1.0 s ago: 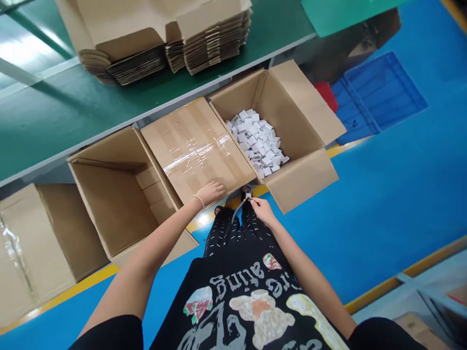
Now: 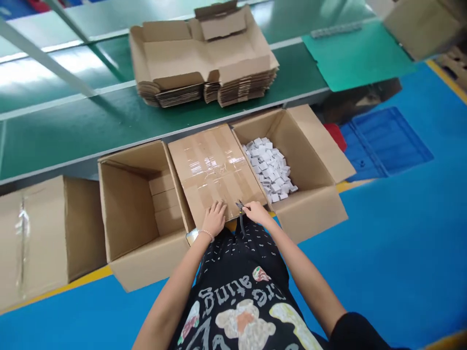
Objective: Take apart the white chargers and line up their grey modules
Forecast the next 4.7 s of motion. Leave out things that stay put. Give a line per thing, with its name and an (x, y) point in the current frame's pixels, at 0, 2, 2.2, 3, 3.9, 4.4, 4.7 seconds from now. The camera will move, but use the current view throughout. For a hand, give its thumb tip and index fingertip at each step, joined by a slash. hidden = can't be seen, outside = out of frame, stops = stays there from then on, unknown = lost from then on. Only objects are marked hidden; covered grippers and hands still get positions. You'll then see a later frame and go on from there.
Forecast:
grey-handled cutting pliers: (241, 210) (226, 181) (226, 182) (224, 182) (221, 183) (214, 126) (226, 179)
left hand: (226, 216)/(227, 205) (232, 206)/(226, 195) (231, 204)/(227, 195) (208, 181)/(216, 174) (218, 183)/(209, 178) (214, 183)/(211, 177) (217, 185)/(209, 186)
right hand: (242, 208)/(246, 212) (214, 182)/(216, 179) (224, 181)/(229, 179) (223, 180)/(232, 180) (222, 180)/(227, 185) (217, 119)/(222, 129) (226, 177)/(233, 177)

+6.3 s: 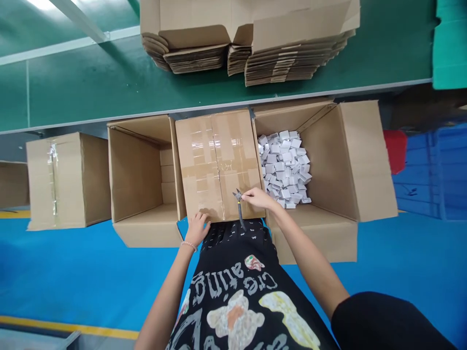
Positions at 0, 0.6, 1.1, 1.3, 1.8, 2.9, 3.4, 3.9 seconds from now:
grey-handled cutting pliers: (239, 201) (195, 236) (194, 237) (194, 237) (198, 238) (224, 232) (226, 233) (245, 234)
left hand: (214, 220)/(211, 219) (196, 242)/(198, 238) (193, 238)/(195, 240) (193, 238)/(195, 240) (197, 241)/(200, 240) (222, 237)/(223, 237) (217, 228)/(216, 220) (223, 227)/(228, 223)
right hand: (243, 197)/(242, 204) (197, 234)/(199, 239) (193, 233)/(194, 239) (193, 233)/(193, 239) (198, 235)/(198, 240) (219, 234)/(223, 236) (228, 233)/(228, 236) (248, 236)/(245, 237)

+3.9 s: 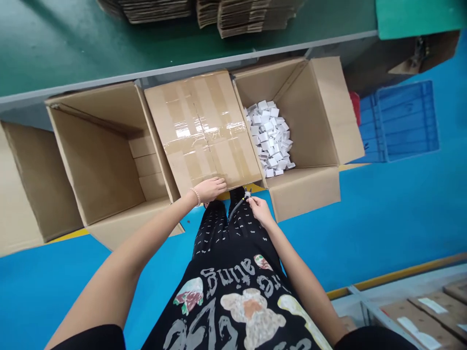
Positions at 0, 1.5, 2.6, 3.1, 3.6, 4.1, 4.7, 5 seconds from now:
grey-handled cutting pliers: (245, 198) (247, 186) (247, 185) (252, 182) (248, 189) (240, 184) (229, 181) (226, 181)
left hand: (222, 198)/(226, 193) (205, 178)/(218, 179) (217, 184)/(219, 180) (219, 183)/(220, 180) (220, 183)/(220, 180) (219, 184)/(220, 179) (202, 181)/(200, 175) (205, 184)/(201, 175)
right hand: (249, 199)/(246, 202) (249, 186)/(248, 192) (249, 184)/(247, 189) (256, 181)/(253, 186) (252, 189)/(249, 195) (242, 183)/(241, 188) (229, 179)/(233, 179) (223, 179)/(226, 177)

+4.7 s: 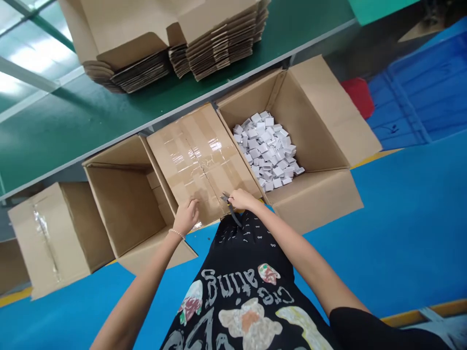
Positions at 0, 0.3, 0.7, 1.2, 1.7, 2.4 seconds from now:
left hand: (203, 208)/(202, 202) (206, 210)/(202, 201) (214, 206)/(206, 196) (211, 209)/(209, 199) (204, 208)/(204, 197) (214, 206)/(220, 199)
right hand: (228, 201)/(233, 201) (222, 203)/(227, 200) (219, 209)/(224, 208) (223, 204)/(226, 206) (223, 205)/(226, 208) unknown

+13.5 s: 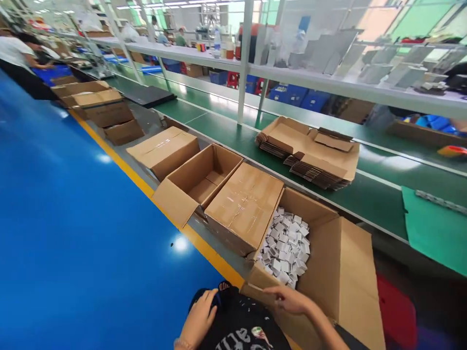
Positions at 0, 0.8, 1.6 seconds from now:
left hand: (215, 308)/(219, 291) (237, 182)/(240, 178) (238, 184)/(241, 179)
right hand: (279, 293)/(266, 276) (258, 175)/(261, 178) unknown

